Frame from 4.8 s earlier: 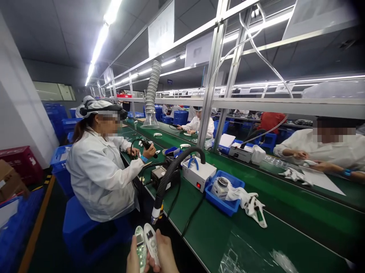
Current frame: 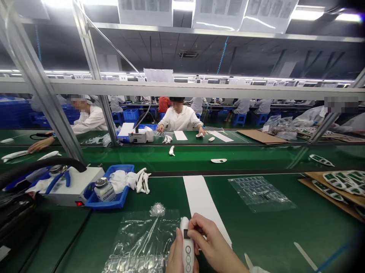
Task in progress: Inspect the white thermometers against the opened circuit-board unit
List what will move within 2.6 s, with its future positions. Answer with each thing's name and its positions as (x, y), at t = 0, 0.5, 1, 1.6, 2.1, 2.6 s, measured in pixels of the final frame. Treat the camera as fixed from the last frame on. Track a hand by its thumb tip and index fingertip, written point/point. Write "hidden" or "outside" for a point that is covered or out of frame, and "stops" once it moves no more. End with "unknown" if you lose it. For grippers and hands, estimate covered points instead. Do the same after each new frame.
white thermometer body with circuit board: (186, 246) (179, 250) (168, 224) (168, 153) stops
white thermometer front cover: (188, 247) (184, 249) (174, 225) hidden hidden hidden
white thermometer body with circuit board: (140, 180) (140, 180) (140, 180) (148, 181) (142, 200) (140, 209)
right hand: (189, 229)/(193, 238) (183, 230)/(187, 237) (175, 205)/(174, 206) (149, 180)/(152, 183) (149, 198)/(151, 195) (150, 199)/(153, 206)

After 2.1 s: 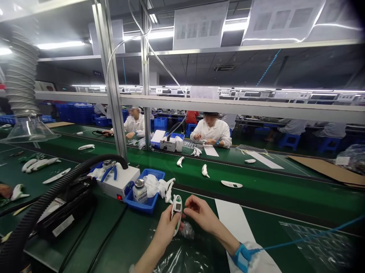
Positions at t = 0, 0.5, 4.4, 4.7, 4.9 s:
white thermometer body with circuit board: (176, 213) (175, 223) hidden outside outside
left hand: (183, 210)/(184, 209) (183, 218)/(182, 221) unknown
right hand: (182, 213)/(185, 210) (186, 216)/(188, 224) outside outside outside

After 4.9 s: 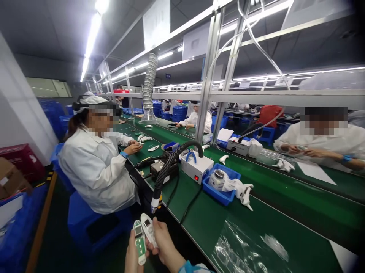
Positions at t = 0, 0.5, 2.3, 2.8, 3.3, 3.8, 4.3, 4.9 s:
white thermometer body with circuit board: (140, 241) (144, 236) (202, 259) outside outside outside outside outside
white thermometer front cover: (149, 231) (152, 229) (221, 262) outside outside outside outside outside
left hand: (137, 227)/(147, 237) (140, 223)/(150, 235) (229, 266)/(220, 256) unknown

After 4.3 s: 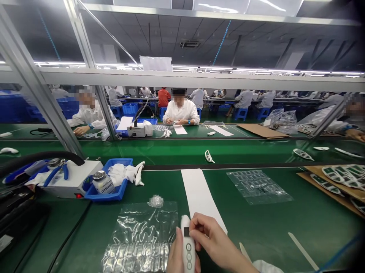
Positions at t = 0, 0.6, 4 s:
white thermometer body with circuit board: (188, 244) (184, 248) (143, 145)

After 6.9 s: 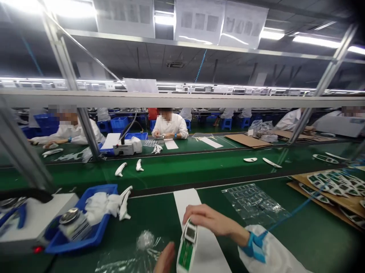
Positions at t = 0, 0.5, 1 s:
white thermometer body with circuit board: (187, 246) outside outside
right hand: (190, 214)/(185, 223) (169, 272)/outside outside

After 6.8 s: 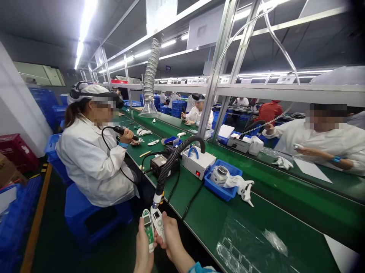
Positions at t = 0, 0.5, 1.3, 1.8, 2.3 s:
white thermometer body with circuit board: (148, 230) (152, 229) (212, 259) outside outside
white thermometer front cover: (159, 224) (171, 238) (217, 263) outside outside
left hand: (145, 216)/(154, 228) (149, 215)/(158, 225) (223, 261)/(213, 247) unknown
right hand: (162, 208)/(156, 227) (175, 221)/(166, 240) outside/(207, 255) unknown

